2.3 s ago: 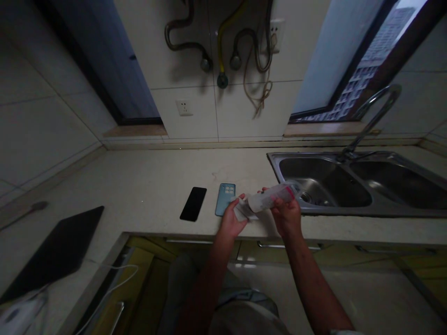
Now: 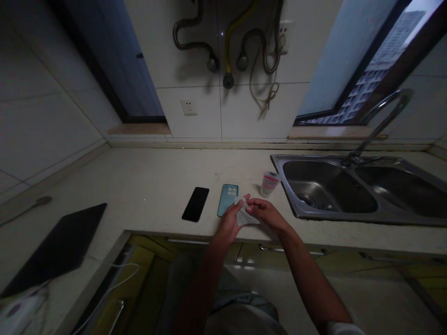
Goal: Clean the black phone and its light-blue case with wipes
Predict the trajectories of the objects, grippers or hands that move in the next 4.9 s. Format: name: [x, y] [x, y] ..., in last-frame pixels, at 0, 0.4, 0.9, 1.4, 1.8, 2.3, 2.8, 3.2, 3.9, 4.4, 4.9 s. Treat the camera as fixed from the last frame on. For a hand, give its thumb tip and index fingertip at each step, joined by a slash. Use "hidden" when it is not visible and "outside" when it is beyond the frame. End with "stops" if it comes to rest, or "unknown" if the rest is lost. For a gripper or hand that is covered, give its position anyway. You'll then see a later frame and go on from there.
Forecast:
light-blue phone case: [228, 199] [228, 199] [228, 199] [228, 199] [228, 199] [228, 199] [227, 198] [227, 198] [230, 196] [236, 199] [238, 198]
left hand: [243, 201]/[248, 197] [238, 199]/[243, 196] [240, 200]/[246, 197] [245, 201]/[251, 201] [236, 197]/[240, 197] [239, 206]/[232, 198] [238, 205]/[235, 203] [235, 205]/[236, 203] [237, 204]/[239, 199] [244, 209]/[247, 206] [245, 212]/[248, 207]
right hand: [247, 211]/[245, 207] [246, 209]/[246, 205] [248, 213]/[255, 213] [244, 210]/[243, 208] [254, 202]/[254, 203] [253, 200]/[254, 203] [250, 203]/[252, 206] [250, 202]/[252, 206] [250, 203]/[252, 205] [246, 206]/[248, 208] [246, 207]/[248, 208]

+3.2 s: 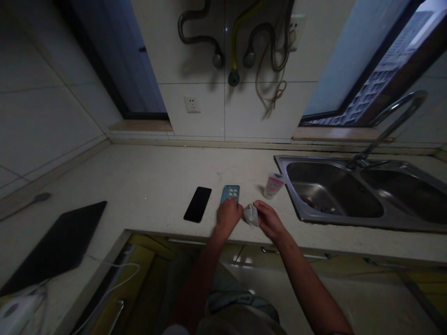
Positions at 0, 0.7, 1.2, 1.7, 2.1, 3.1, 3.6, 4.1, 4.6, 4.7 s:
white wipe: [251, 215] [251, 216] [254, 220] [254, 222] [253, 220] [250, 214] [248, 213] [240, 208] [236, 212] [236, 212]
light-blue phone case: [230, 198] [233, 196] [240, 200] [242, 199] [242, 201] [236, 207] stops
left hand: [237, 205]/[238, 204] [240, 205]/[242, 200] [247, 210]/[250, 207] [248, 213]/[251, 209] [244, 213]/[244, 197] [238, 206]/[238, 199] stops
right hand: [255, 204]/[255, 207] [254, 205]/[255, 207] [250, 208]/[251, 210] [250, 208]/[252, 210] [250, 208]/[251, 210] [253, 203]/[254, 205] [250, 203]/[250, 206] [242, 208]/[241, 211] [235, 217]/[232, 217] [236, 217]/[233, 217]

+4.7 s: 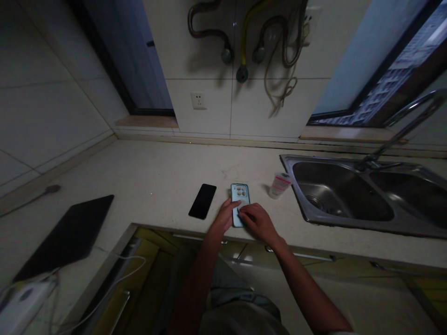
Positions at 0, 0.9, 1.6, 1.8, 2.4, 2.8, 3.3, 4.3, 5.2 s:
white wipe: [241, 210] [243, 212] [242, 211] [241, 211] [243, 210] [243, 210] hidden hidden [237, 191]

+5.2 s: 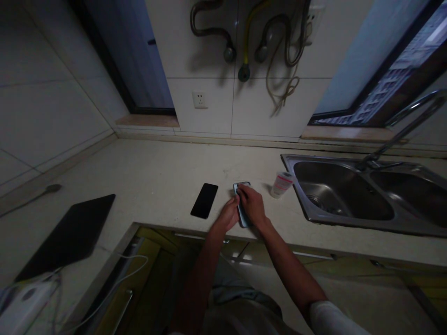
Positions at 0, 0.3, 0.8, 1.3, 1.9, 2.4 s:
white wipe: [239, 191] [237, 190] [243, 196] [242, 193] [241, 198] [247, 205]
right hand: [240, 192]/[235, 187] [240, 196]/[234, 193] [245, 195]/[243, 197] [242, 189]/[239, 190] [243, 197]/[240, 200] [249, 212]/[249, 217]

